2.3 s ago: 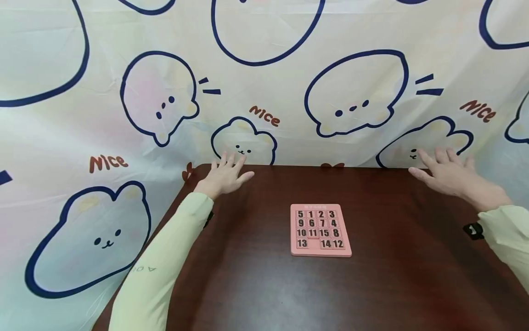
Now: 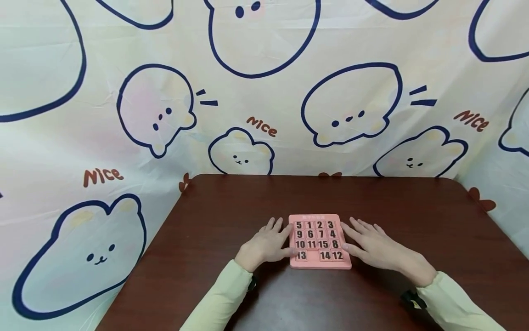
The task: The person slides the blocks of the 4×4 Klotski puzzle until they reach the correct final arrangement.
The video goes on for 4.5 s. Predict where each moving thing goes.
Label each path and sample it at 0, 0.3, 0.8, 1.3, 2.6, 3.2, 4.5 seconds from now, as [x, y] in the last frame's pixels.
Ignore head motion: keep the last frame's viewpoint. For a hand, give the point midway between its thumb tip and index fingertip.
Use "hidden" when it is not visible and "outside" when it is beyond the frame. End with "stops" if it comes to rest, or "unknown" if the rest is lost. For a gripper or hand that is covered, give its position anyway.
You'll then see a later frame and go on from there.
pink tile number 14: [326, 256] [326, 256] [326, 256] hidden [313, 255] stops
right hand: [336, 235] [332, 251] [328, 265] unknown

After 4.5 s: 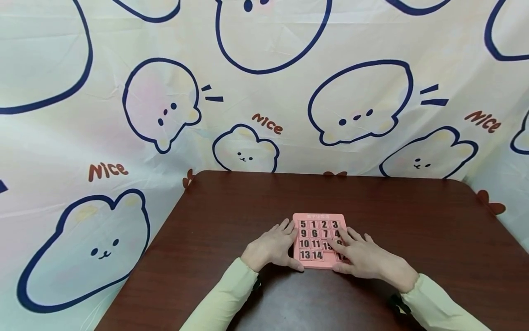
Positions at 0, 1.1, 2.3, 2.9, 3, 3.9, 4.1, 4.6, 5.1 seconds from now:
pink tile number 11: [316, 245] [316, 245] [317, 244] [326, 244] [328, 244] hidden hidden hidden [327, 244]
pink tile number 10: [304, 245] [304, 245] [304, 245] [304, 245] [304, 245] [305, 244] [305, 244] [310, 244] [316, 244]
right hand: [325, 254] [327, 264] [310, 253] [319, 254] [321, 254] [300, 251] [298, 254] [303, 255] [312, 256]

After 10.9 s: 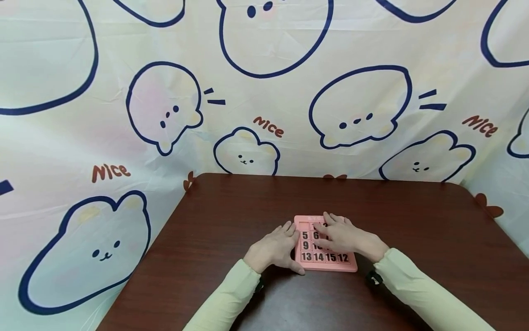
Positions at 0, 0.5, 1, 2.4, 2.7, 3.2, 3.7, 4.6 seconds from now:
right hand: [308, 233] [303, 233] [311, 223] [317, 232] [312, 232] [323, 226] unknown

